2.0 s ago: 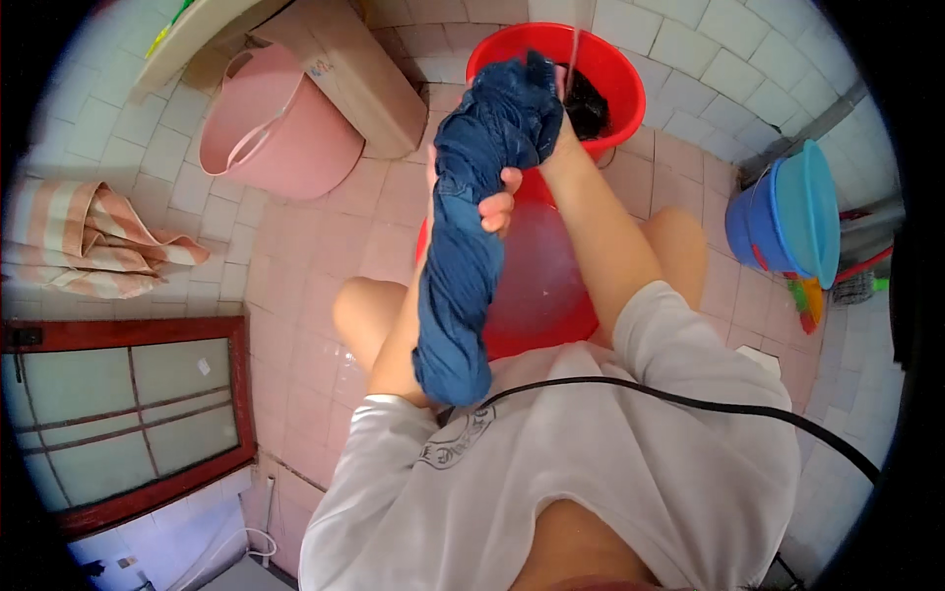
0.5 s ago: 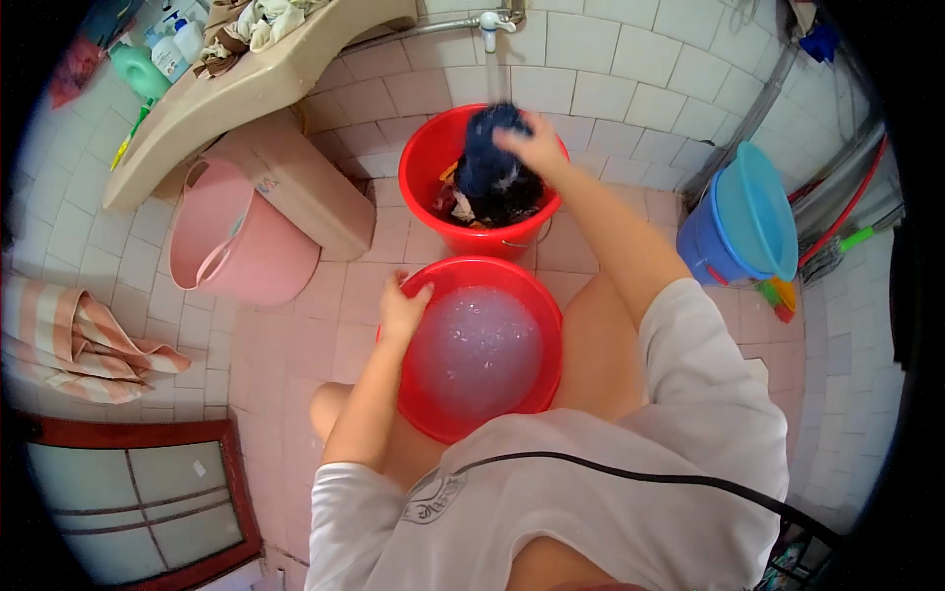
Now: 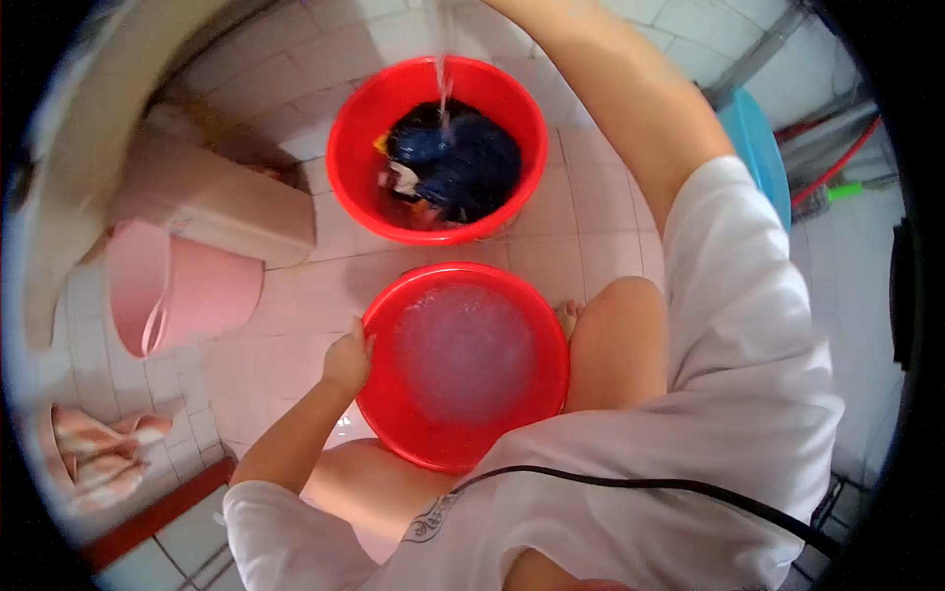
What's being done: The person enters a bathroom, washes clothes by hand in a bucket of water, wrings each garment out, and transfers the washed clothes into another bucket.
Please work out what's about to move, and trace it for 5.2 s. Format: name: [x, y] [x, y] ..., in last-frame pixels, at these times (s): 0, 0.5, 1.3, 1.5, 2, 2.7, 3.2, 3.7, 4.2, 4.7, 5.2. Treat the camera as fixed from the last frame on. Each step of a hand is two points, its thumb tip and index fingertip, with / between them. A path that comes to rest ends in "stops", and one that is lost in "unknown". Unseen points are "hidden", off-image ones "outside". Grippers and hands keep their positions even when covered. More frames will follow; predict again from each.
left hand: [371, 338]/[359, 332] [368, 364]/[354, 349] [319, 449]/[320, 438] [328, 398]/[330, 389] [399, 372]/[397, 369] [630, 315]/[611, 321] [594, 191]/[583, 207] [733, 131]/[717, 142] [819, 253]/[796, 265] [727, 468]/[711, 470] [723, 530]/[724, 523]
right hand: outside [479, 144]/[477, 131] [665, 583]/[663, 572] outside [654, 557]/[651, 555] [743, 446]/[735, 459] [843, 321]/[836, 325] [865, 203]/[862, 207] [868, 215]/[865, 219] [842, 205]/[838, 202] [780, 160]/[768, 155]

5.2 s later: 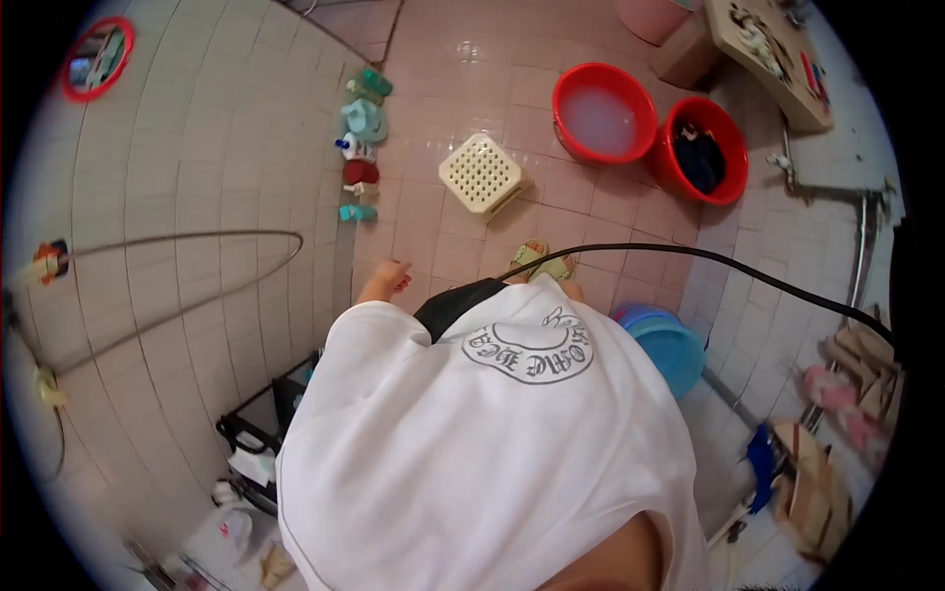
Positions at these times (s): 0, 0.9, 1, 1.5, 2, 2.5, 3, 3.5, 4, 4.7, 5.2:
deep red plastic bucket: [700, 151] [700, 151] [700, 151] [700, 151] [700, 151] [700, 151] [702, 154] [694, 160] [648, 230] [592, 281] [592, 283]
red plastic wash basin: [604, 114] [604, 114] [604, 114] [604, 114] [604, 114] [602, 124] [569, 114] [577, 107] [578, 103] [620, 150] [605, 146]
long-handled pale green brush: hidden hidden hidden [586, 298] [575, 278] [611, 256] [675, 203] [667, 208] [585, 282] [512, 301] [498, 296]
left hand: [410, 262]/[409, 269] [409, 144]/[406, 150] [430, 107]/[427, 113] [573, 50]/[566, 51] [581, 112]/[576, 108] [571, 121]/[565, 115] [520, 93]/[496, 91] [536, 100]/[537, 107] [535, 102]/[537, 99] [601, 186]/[595, 202] [580, 103]/[575, 96]
right hand: [656, 377]/[658, 372] [608, 389]/[611, 385] [586, 388]/[588, 384] [569, 325]/[580, 326] [560, 279]/[561, 280] [615, 247]/[612, 240] [677, 195]/[674, 191] [665, 199]/[665, 198] [590, 281]/[588, 282] [517, 300]/[520, 302] [491, 287]/[490, 286]

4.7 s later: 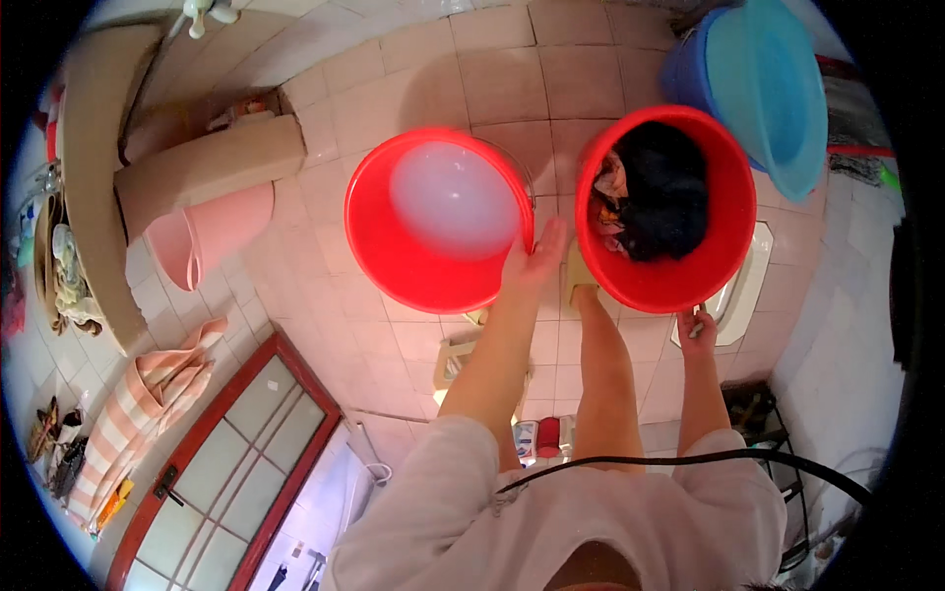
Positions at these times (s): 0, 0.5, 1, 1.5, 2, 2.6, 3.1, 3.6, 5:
deep red plastic bucket: [664, 208] [665, 201] [662, 196] [660, 200] [658, 207] [613, 155] [488, 72] [413, 82] [398, 65]
long-handled pale green brush: [697, 318] [691, 342] [694, 330] [695, 325] [679, 318] [645, 266] [529, 125] [532, 89] [496, 164]
left hand: [511, 229]/[539, 224] [400, 279]/[393, 279] [415, 296]/[412, 286] [467, 276]/[451, 267] [606, 164]/[589, 147] [528, 121]/[521, 108] [386, 92]/[385, 81] [286, 113]/[282, 117] [322, 314]/[317, 312]
right hand: [696, 313]/[697, 298] [678, 347]/[677, 349] [687, 322]/[682, 317] [694, 304]/[694, 289] [685, 297]/[682, 288] [666, 253]/[663, 241] [571, 132]/[566, 127] [569, 156]/[579, 161] [631, 345]/[630, 341]

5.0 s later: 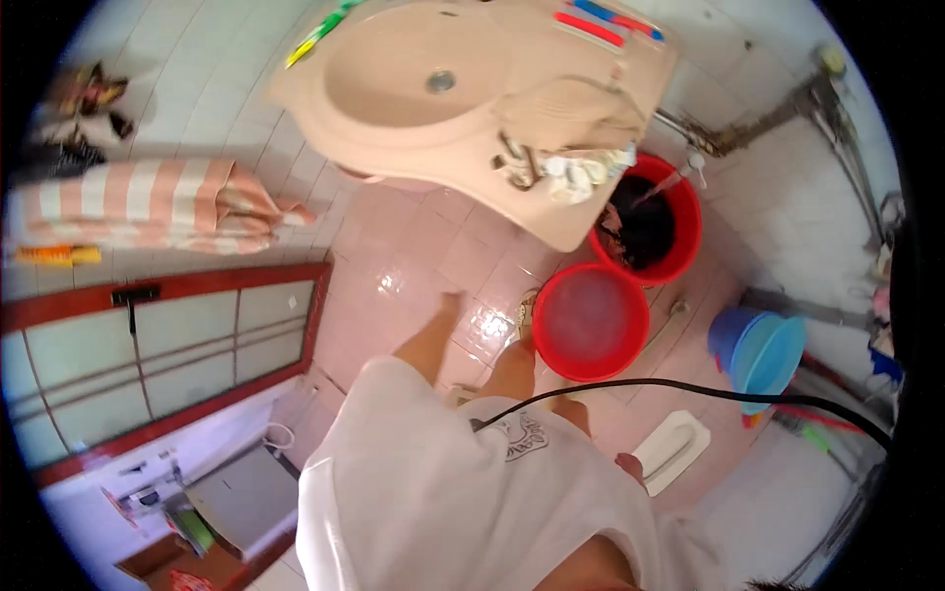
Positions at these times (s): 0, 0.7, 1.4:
pink plastic laundry tub: [406, 185] [406, 185] [402, 131]
left hand: [465, 293]/[453, 286] [397, 374]/[399, 382] [376, 403]/[382, 406]
right hand: [618, 456]/[616, 454] [562, 294]/[564, 298] [458, 182]/[463, 173]

